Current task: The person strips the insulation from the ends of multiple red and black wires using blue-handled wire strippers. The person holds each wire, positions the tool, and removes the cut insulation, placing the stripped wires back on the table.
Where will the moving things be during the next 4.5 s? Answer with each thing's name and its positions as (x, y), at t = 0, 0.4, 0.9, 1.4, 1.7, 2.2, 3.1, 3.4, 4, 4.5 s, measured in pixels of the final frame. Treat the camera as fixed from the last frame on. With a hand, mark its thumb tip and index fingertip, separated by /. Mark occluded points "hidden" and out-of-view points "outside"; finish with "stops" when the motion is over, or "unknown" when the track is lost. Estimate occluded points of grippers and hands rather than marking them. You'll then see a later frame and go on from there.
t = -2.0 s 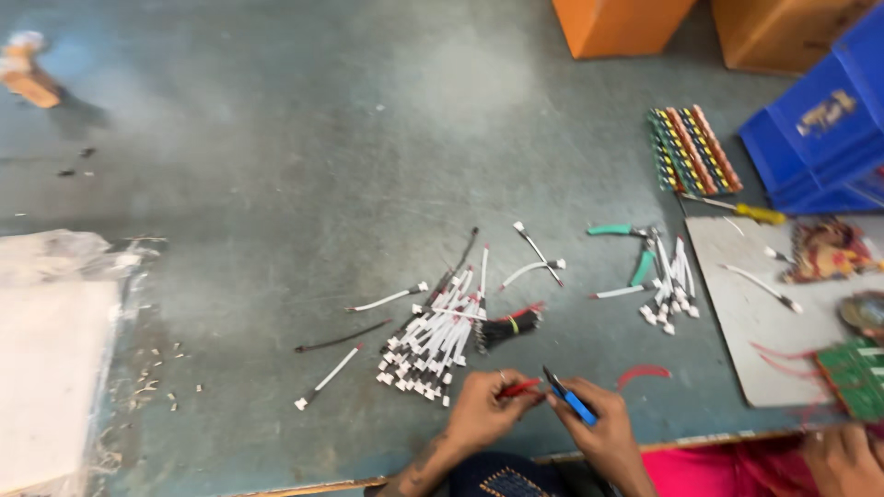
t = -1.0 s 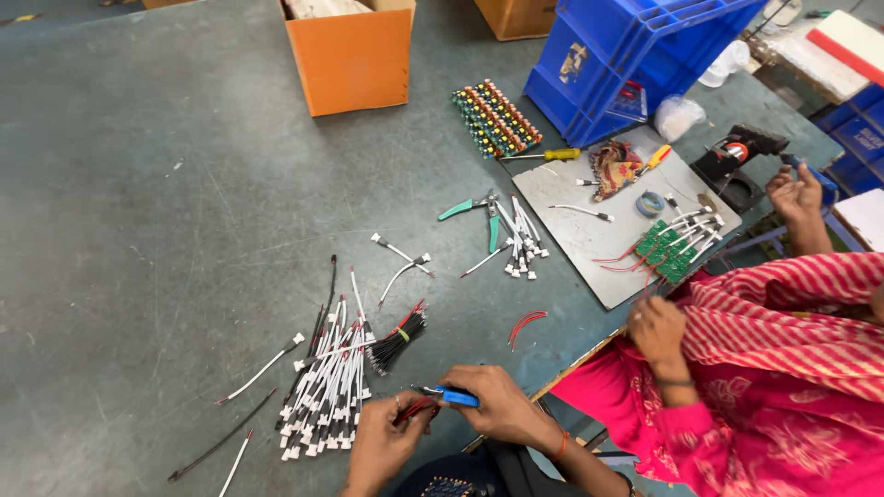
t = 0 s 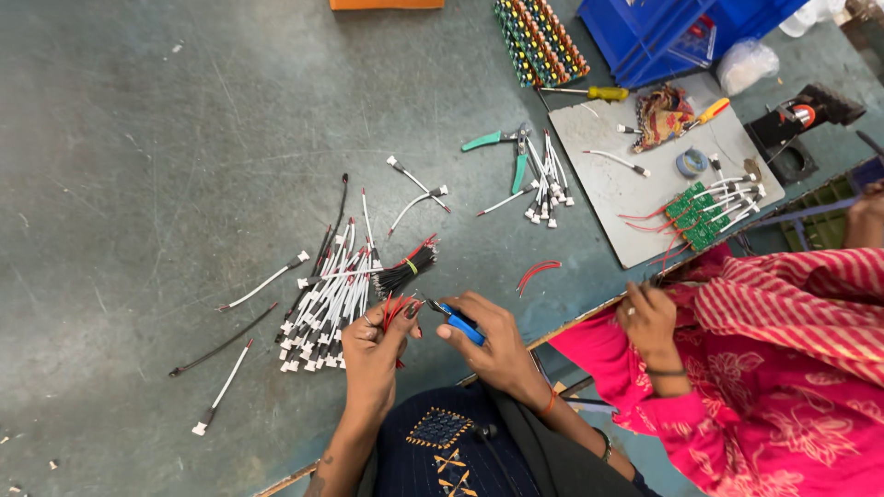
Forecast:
blue-handled wire strippers: (457, 322) (461, 323) (461, 324) (462, 326) (459, 327) (465, 328) (476, 307) (502, 295) (484, 304) (573, 262)
bunch of short red wires: (396, 309) (398, 310) (399, 312) (399, 312) (399, 312) (403, 314) (404, 310) (400, 303) (427, 316) (373, 264)
left hand: (408, 314)/(415, 302) (409, 314)/(416, 302) (413, 315)/(419, 303) (415, 315)/(421, 303) (414, 316)/(420, 304) (421, 316)/(426, 306) (419, 312)/(426, 301) (409, 306)/(424, 297) (432, 318)/(447, 317) (389, 259)/(395, 257)
right hand: (439, 330)/(442, 304) (440, 333)/(445, 303) (441, 334)/(450, 305) (443, 333)/(446, 313) (441, 335)/(443, 313) (446, 335)/(446, 316) (468, 309)/(457, 314) (482, 299)/(477, 296) (465, 313)/(468, 311) (556, 248)/(553, 254)

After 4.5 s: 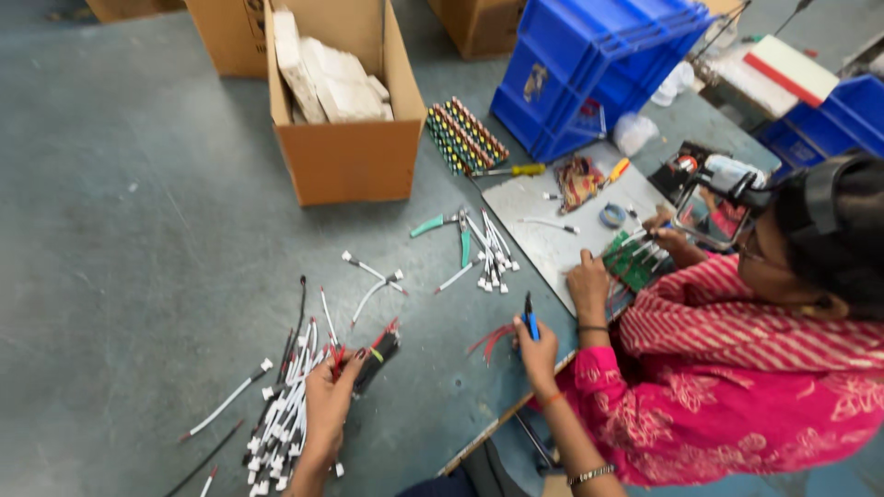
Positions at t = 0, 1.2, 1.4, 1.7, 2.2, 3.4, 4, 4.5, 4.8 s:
blue-handled wire strippers: (530, 322) (512, 336) (514, 338) (518, 338) (519, 338) (427, 405) (427, 411) (433, 414) (436, 407)
bunch of short red wires: (338, 359) hidden hidden hidden hidden (380, 403) (380, 406) (384, 409) (375, 410)
open orange cardboard box: (345, 110) (108, 205) (90, 228) (61, 267) (1, 347) (119, 404) stops
left hand: (354, 351)/(361, 348) outside unknown
right hand: (512, 311)/(512, 317) (506, 326)/(515, 319) (506, 327)/(514, 321) (511, 328)/(517, 324) (511, 329)/(515, 323) (410, 414)/(409, 398) (411, 420)/(413, 401) (417, 424)/(416, 406) (421, 418)/(416, 405)

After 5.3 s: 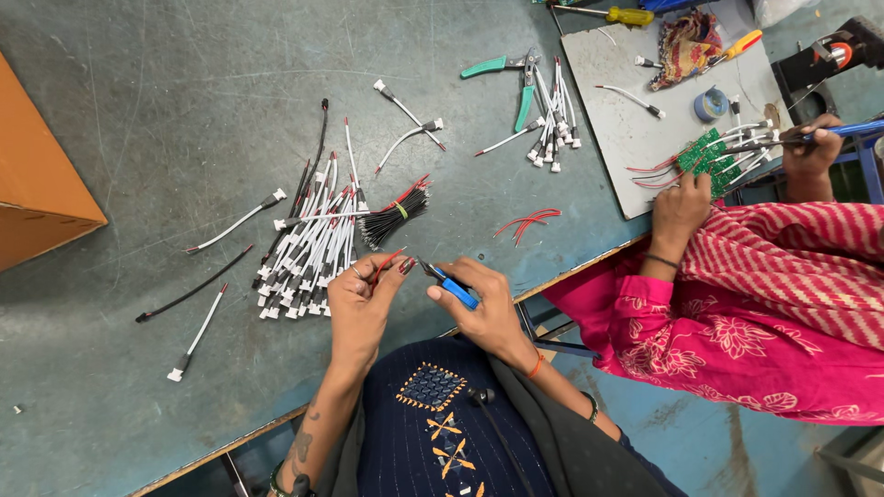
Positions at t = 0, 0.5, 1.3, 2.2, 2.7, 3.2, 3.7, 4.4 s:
blue-handled wire strippers: (450, 286) (452, 288) (455, 288) (459, 285) (459, 283) (460, 282) (461, 279) (463, 262)
bunch of short red wires: (387, 265) (390, 268) (392, 268) (396, 271) (396, 270) (399, 269) (402, 269) (425, 263)
left hand: (403, 267)/(406, 261) (404, 270)/(409, 264) (404, 270)/(412, 266) (408, 270)/(414, 261) (411, 270)/(418, 262) (413, 269)/(421, 260) (416, 270)/(423, 262) (408, 263)/(423, 247)
right hand: (430, 291)/(435, 269) (433, 292)/(440, 270) (436, 293)/(440, 277) (436, 294)/(442, 263) (440, 288)/(446, 263) (443, 285)/(448, 265) (448, 278)/(453, 280) (437, 270)/(435, 255)

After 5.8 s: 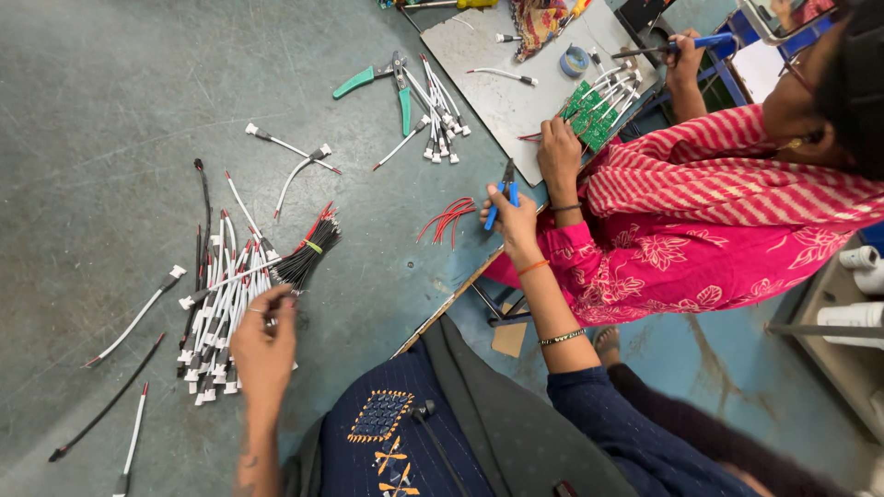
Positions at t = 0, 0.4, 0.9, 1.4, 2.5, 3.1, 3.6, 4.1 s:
blue-handled wire strippers: (503, 196) (407, 276) (401, 271) (399, 231) (403, 237) (408, 236) (404, 233) (441, 199)
banded bundle of black and red wires: (309, 250) (309, 250) (319, 238) (347, 265) (353, 281) (349, 279) (344, 276) (333, 277)
bunch of short red wires: hidden hidden hidden hidden hidden (371, 264) (364, 260) (381, 233)
left hand: (288, 303)/(286, 287) (270, 276)/(256, 257) (322, 260)/(302, 239) (343, 279)/(351, 263) (359, 288)/(360, 279) (354, 282)/(359, 275) (350, 277)/(352, 271) (335, 275)/(341, 273)
right hand: (486, 178)/(483, 180) (391, 281)/(405, 279) (382, 277)/(391, 280) (376, 245)/(367, 232) (374, 254)/(374, 248) (383, 246)/(380, 242) (376, 250)/(377, 245) (411, 207)/(415, 204)

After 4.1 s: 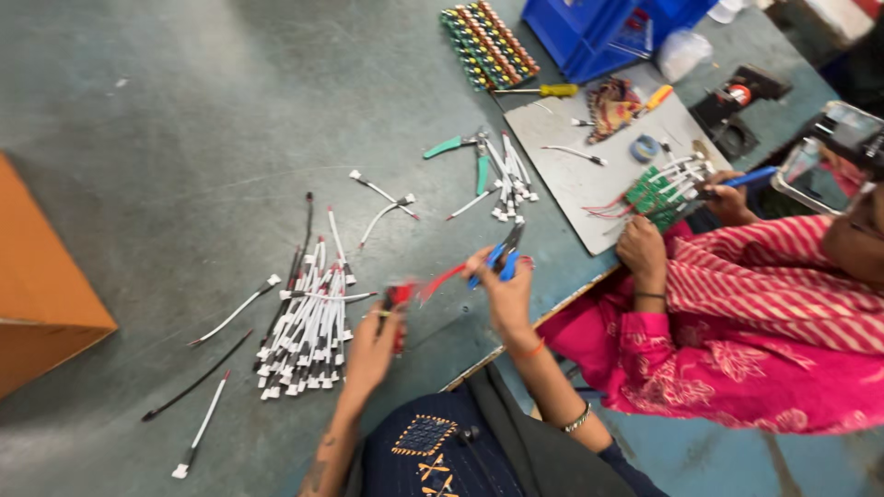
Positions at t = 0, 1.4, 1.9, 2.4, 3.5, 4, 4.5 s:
blue-handled wire strippers: (503, 258) (468, 291) (476, 288) (465, 287) (448, 295) (460, 292) (481, 296)
banded bundle of black and red wires: (395, 312) (390, 253) stops
bunch of short red wires: (443, 280) (427, 313) (428, 310) (424, 311) (405, 332) (416, 336) (435, 332)
left hand: (396, 311)/(401, 310) (426, 310)/(441, 313) (428, 309)/(441, 308) (418, 319)/(427, 314) (405, 321)/(410, 316) (412, 319)/(416, 314) (437, 311)/(444, 304)
right hand: (474, 261)/(478, 259) (443, 297)/(440, 277) (449, 291)/(448, 273) (436, 301)/(435, 295) (423, 310)/(426, 309) (438, 298)/(438, 290) (455, 301)/(452, 294)

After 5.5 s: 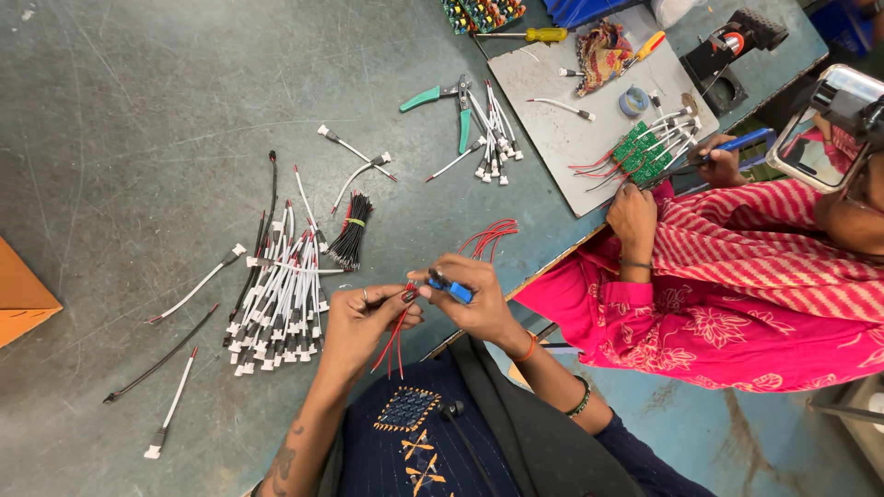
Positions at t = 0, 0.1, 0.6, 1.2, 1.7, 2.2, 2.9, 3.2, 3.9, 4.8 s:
blue-handled wire strippers: (450, 287) (452, 281) (454, 288) (455, 307) (451, 307) (451, 308) (452, 309) (451, 311) (449, 309) (453, 304)
bunch of short red wires: (399, 322) (399, 320) (394, 321) (391, 330) (384, 328) (379, 336) stops
left hand: (404, 295)/(415, 291) (405, 294)/(415, 289) (400, 297)/(410, 288) (402, 307)/(414, 296) (397, 308)/(409, 297) (393, 312)/(406, 299) (397, 315)/(408, 305) stops
right hand: (422, 290)/(417, 276) (424, 288)/(417, 273) (431, 298)/(430, 270) (429, 321)/(429, 287) (426, 318)/(433, 295) (426, 322)/(432, 292) (427, 324)/(435, 297) (427, 324)/(438, 302) (426, 327)/(431, 289) (430, 315)/(445, 289)

